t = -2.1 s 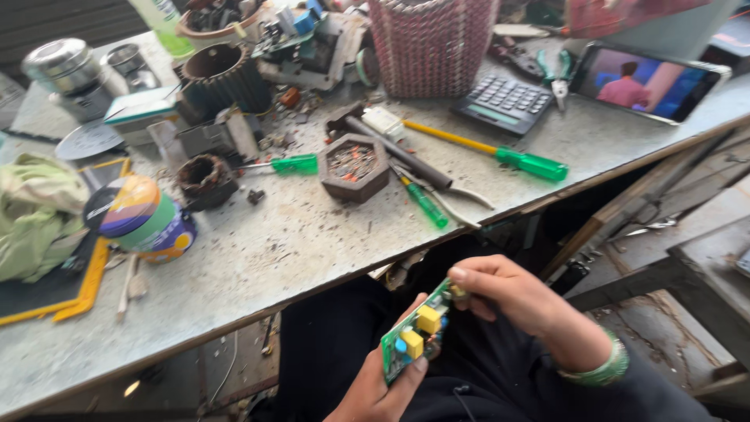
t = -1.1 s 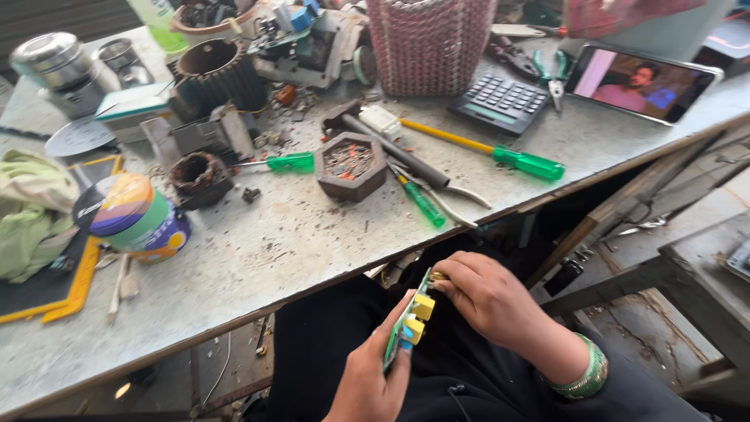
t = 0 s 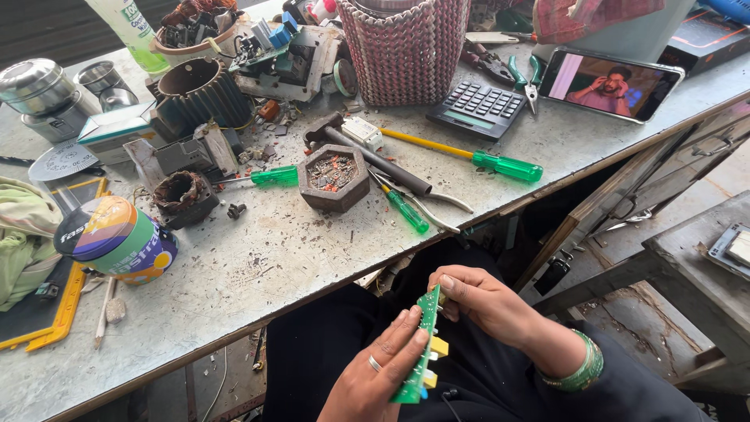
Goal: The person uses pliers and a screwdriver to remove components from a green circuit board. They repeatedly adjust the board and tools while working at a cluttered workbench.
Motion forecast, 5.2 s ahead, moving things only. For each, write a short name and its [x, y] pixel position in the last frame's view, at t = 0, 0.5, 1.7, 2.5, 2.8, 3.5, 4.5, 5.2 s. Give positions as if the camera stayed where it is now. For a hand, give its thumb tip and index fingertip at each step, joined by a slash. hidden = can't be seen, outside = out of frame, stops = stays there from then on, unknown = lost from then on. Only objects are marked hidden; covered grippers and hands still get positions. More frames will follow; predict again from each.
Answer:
green circuit board: [422, 346] [376, 330] [408, 337] [389, 326] [394, 329] [418, 339] [395, 327] [402, 325]
small yellow and brown transformer: hidden [425, 292] [443, 297] [429, 286] [430, 290] hidden [421, 293] [430, 291]
left hand: [413, 363]/[423, 330] [380, 355]/[376, 318] [405, 367]/[408, 316] [392, 350]/[395, 328] [398, 353]/[401, 323] [405, 360]/[419, 321] [398, 351]/[393, 314] [405, 350]/[396, 310]
right hand: [445, 279]/[436, 297] [429, 312]/[425, 282] [447, 280]/[448, 306] [431, 290]/[434, 280] [436, 282]/[434, 287] [441, 283]/[435, 303] [425, 294]/[429, 298] [437, 283]/[436, 298]

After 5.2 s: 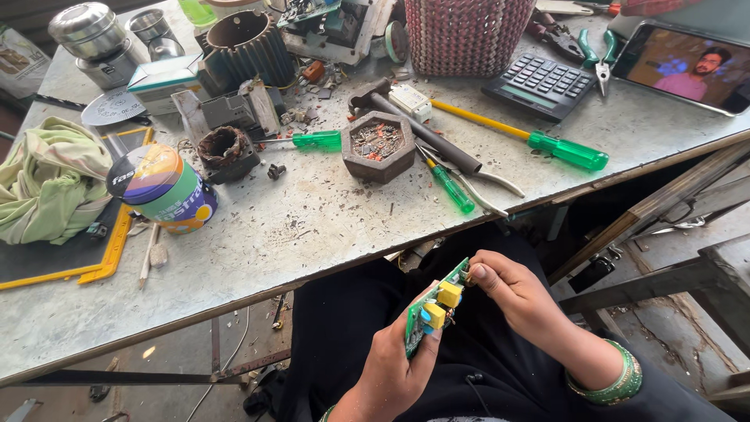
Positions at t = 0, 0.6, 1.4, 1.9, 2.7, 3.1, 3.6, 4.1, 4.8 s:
green circuit board: [436, 307] [425, 310] [378, 337] [344, 319] [327, 314] [314, 311] [284, 310] [281, 300] [267, 311]
silver long-nose pliers: [468, 178] [468, 178] [468, 178] [468, 178] [506, 147] [511, 226] [397, 336] [381, 391] [400, 337]
small yellow and brown transformer: [468, 277] [465, 279] [417, 306] [385, 324] [378, 315] [369, 313] [336, 308] [310, 292] [320, 303]
left hand: [438, 332]/[433, 292] [429, 330]/[423, 281] [401, 383]/[385, 283] [335, 326]/[355, 269] [315, 309]/[324, 258] [286, 306]/[317, 257] [216, 312]/[283, 260] [217, 296]/[295, 258] [191, 325]/[265, 263]
right hand: [477, 269]/[472, 284] [460, 294]/[473, 269] [436, 346]/[422, 313] [458, 279]/[461, 242] [527, 149]/[524, 140] [550, 212]/[526, 197] [420, 348]/[414, 350] [408, 398]/[413, 416] [407, 383]/[414, 360]

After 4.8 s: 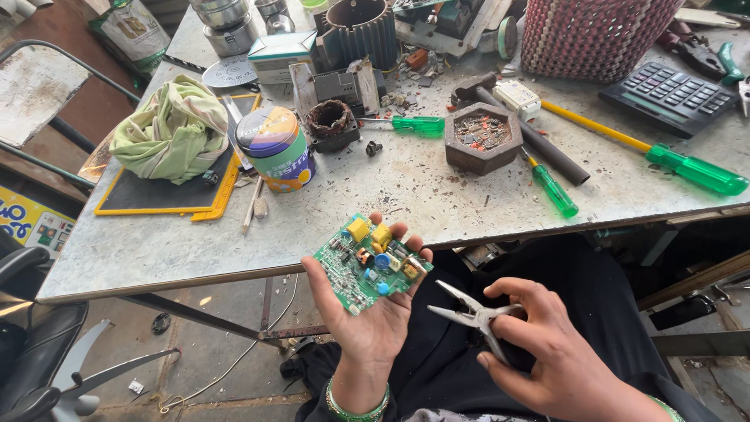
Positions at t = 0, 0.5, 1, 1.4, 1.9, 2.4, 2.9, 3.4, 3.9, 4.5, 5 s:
green circuit board: [369, 264] [374, 285] [393, 306] [389, 290] [390, 268] [392, 260] [376, 256] [381, 255] [404, 271] [389, 278] [444, 293]
silver long-nose pliers: [483, 318] [482, 317] [492, 297] [471, 302] [477, 310] [522, 290] [539, 133] [632, 124] [585, 246] [594, 211] [612, 170]
small yellow and brown transformer: [414, 268] [437, 288] [451, 275] [436, 274] [445, 277] [502, 245] [488, 188] [477, 145] stops
left hand: [303, 261]/[373, 220] [330, 310]/[373, 225] [386, 337]/[373, 241] [360, 301]/[375, 238] [372, 261]/[401, 220] [365, 251]/[393, 215] [353, 246]/[378, 213] [336, 247]/[384, 212] [340, 263]/[416, 221] [336, 285]/[395, 223] [402, 289]/[451, 242]
right hand: [484, 364]/[494, 343] [483, 361]/[490, 347] [489, 324]/[510, 294] [467, 333]/[473, 300] [490, 334]/[475, 346] [542, 322]/[504, 325] [566, 150]/[562, 133] [628, 146]/[642, 130] [597, 285]/[557, 264] [579, 247]/[589, 227] [516, 285]/[528, 253]

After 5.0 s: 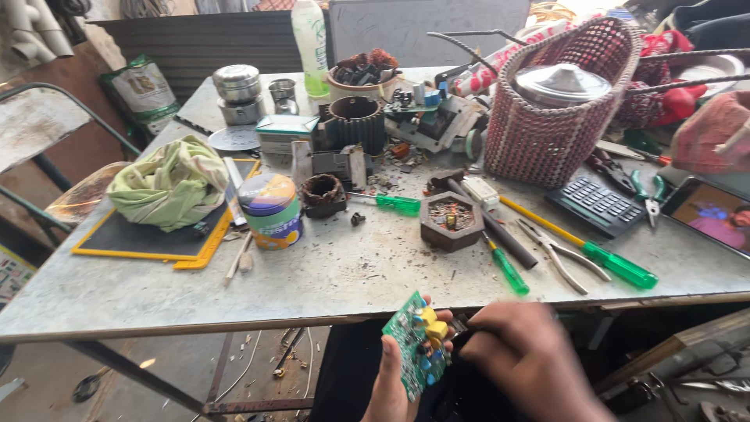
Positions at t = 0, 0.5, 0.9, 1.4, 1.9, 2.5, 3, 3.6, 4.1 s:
green circuit board: [418, 345] [442, 354] [443, 357] [437, 352] [443, 356] [442, 350] [439, 346] [442, 351] [455, 355]
left hand: [382, 337]/[426, 299] [423, 353]/[444, 317] [427, 355]/[444, 316] [423, 355]/[436, 316] [431, 369]/[445, 317] [436, 374]/[437, 313] [420, 362]/[438, 314] [408, 343]/[455, 311] [450, 400]/[457, 310]
right hand: [481, 342]/[492, 312] [455, 377]/[462, 350] [458, 381]/[461, 355] [458, 377]/[462, 359] [465, 374]/[466, 364] [460, 376]/[456, 357] [452, 378]/[456, 362] [466, 370]/[465, 348] [472, 382]/[472, 361]

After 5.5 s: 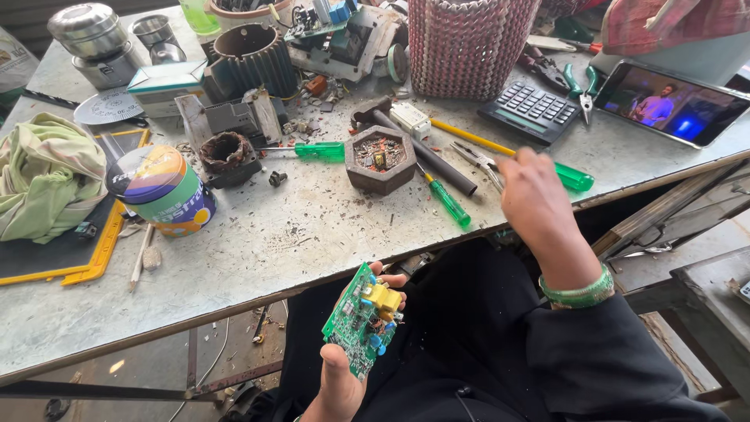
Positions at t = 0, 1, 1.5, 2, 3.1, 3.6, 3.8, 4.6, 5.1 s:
green circuit board: [363, 319] [325, 380] [309, 373] [343, 363] [309, 322] [325, 312] [324, 318] [331, 318] [325, 325]
silver long-nose pliers: [490, 168] [431, 378] [420, 393] [417, 388] [492, 334] [394, 347] [392, 338] [391, 337] [386, 348]
left hand: [323, 349]/[375, 269] outside/[337, 305] outside/[326, 298] outside/[348, 299] [231, 307]/[339, 271] [257, 312]/[322, 252] [267, 316]/[321, 254] [292, 320]/[326, 257] [285, 316]/[331, 257]
right hand: [511, 179]/[498, 161] [448, 420]/[425, 369] [430, 415]/[404, 394] [445, 394]/[396, 395] [518, 370]/[485, 377] [419, 370]/[391, 333] [415, 356]/[388, 313] [402, 369]/[398, 327] [410, 388]/[386, 357]

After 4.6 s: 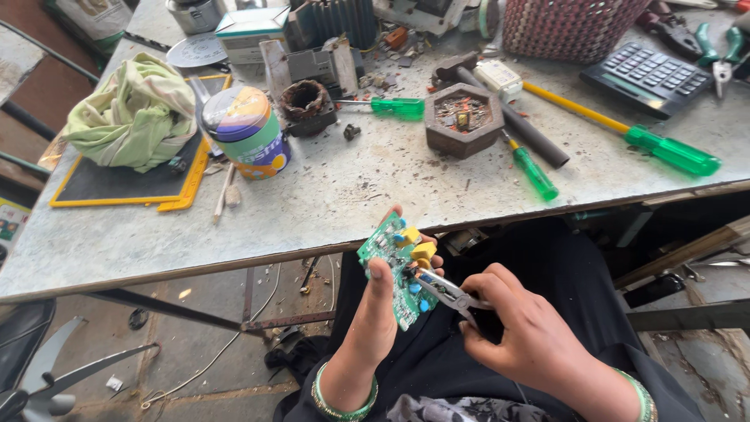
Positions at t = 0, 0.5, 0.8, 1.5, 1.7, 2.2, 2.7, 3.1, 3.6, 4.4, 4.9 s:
green circuit board: [398, 270] [394, 274] [399, 271] [398, 271] [397, 271] [394, 271] [388, 270] [395, 278] [411, 276] [454, 285] [478, 298]
silver long-nose pliers: [455, 298] [445, 308] [475, 331] [473, 323] [472, 317] [465, 337] [455, 324] [451, 324] [465, 312] [507, 287] [536, 284]
left hand: [366, 264]/[396, 211] [362, 257]/[402, 212] [358, 261]/[411, 208] [366, 278]/[402, 202] [350, 263]/[407, 203] [320, 254]/[410, 204] [343, 282]/[388, 200] [381, 320]/[386, 211] [420, 355]/[412, 224] [465, 409]/[425, 234] [385, 236]/[483, 244]
right hand: [461, 331]/[462, 289] [467, 350]/[444, 317] [484, 354]/[457, 341] [471, 338]/[453, 338] [486, 325]/[458, 338] [475, 382]/[445, 340] [460, 372]/[444, 322] [470, 362]/[447, 327] [467, 357]/[462, 306] [491, 304]/[491, 288] [532, 300]/[521, 279]

